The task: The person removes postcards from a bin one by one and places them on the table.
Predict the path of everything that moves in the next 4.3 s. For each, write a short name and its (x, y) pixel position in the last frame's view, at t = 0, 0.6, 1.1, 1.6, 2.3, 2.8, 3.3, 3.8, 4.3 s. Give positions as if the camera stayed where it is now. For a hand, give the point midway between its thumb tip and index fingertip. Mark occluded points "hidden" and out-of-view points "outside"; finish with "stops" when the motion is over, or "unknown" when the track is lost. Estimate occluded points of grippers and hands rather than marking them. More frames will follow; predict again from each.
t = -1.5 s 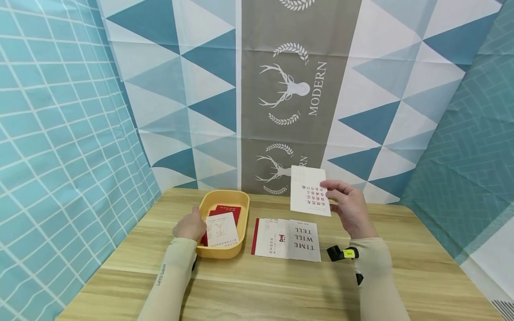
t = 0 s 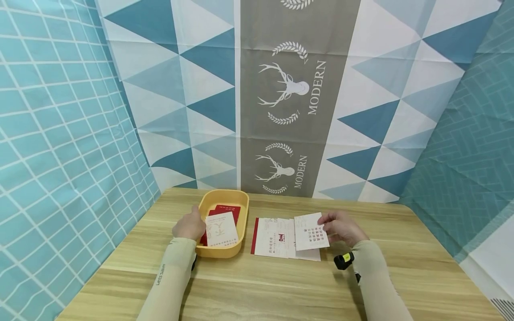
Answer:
white postcard with small red text: (311, 232) (311, 237) (311, 238) (313, 239) (312, 240) stops
right hand: (318, 228) (316, 234) (315, 237) (315, 239) (318, 240) (317, 235) (272, 222) (204, 229) (208, 228)

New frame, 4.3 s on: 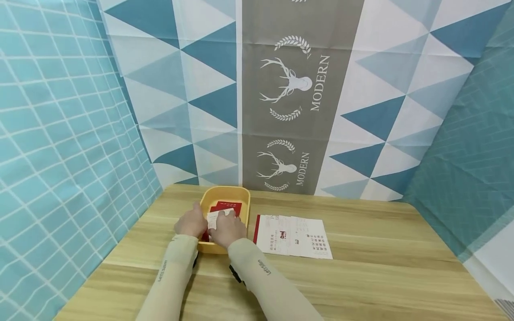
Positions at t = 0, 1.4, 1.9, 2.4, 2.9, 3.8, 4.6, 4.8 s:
white postcard with gold characters: (217, 221) (217, 218) (223, 216) (233, 208) (272, 199) (343, 183) (328, 210) (323, 222)
right hand: (209, 225) (211, 225) (225, 212) (240, 206) (281, 195) (357, 180) (339, 208) (332, 219)

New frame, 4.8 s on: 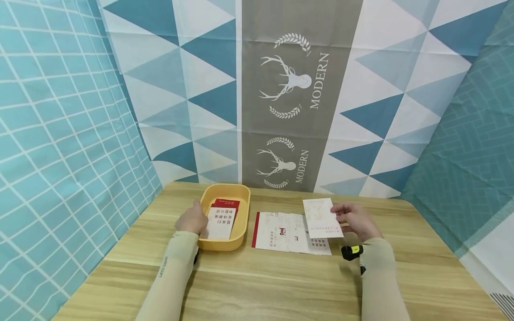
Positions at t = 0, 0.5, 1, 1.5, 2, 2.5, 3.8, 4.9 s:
white postcard with gold characters: (322, 218) (320, 231) (322, 233) stops
right hand: (331, 216) (330, 229) (329, 232) (328, 230) (329, 229) (328, 230) (279, 209) (213, 227)

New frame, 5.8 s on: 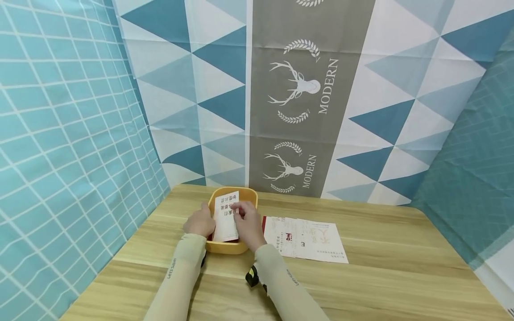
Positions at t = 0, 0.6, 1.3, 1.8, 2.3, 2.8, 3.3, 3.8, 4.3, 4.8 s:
white postcard with large red characters: (226, 216) (240, 206) (317, 184) (347, 178) (352, 180) (342, 203) (333, 237) (334, 238) stops
right hand: (228, 212) (249, 206) (329, 183) (365, 175) (369, 177) (353, 200) (339, 235) (339, 234) (344, 234) (344, 237)

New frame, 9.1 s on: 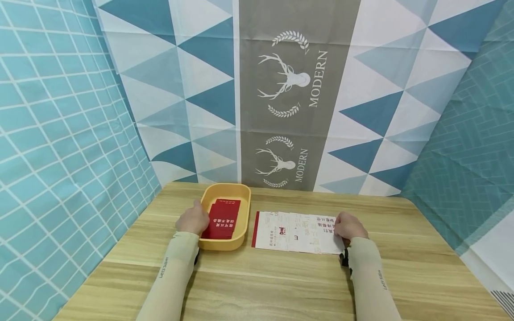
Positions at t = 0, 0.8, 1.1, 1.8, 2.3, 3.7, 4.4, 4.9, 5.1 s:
red postcard with white text: (223, 218) (223, 218) (223, 218) (219, 220) (218, 221) (224, 217) (233, 201) (264, 191) (289, 182)
right hand: (335, 232) (290, 211) (225, 222) (218, 234) (217, 233) (227, 212) (243, 201) (278, 195) (301, 187)

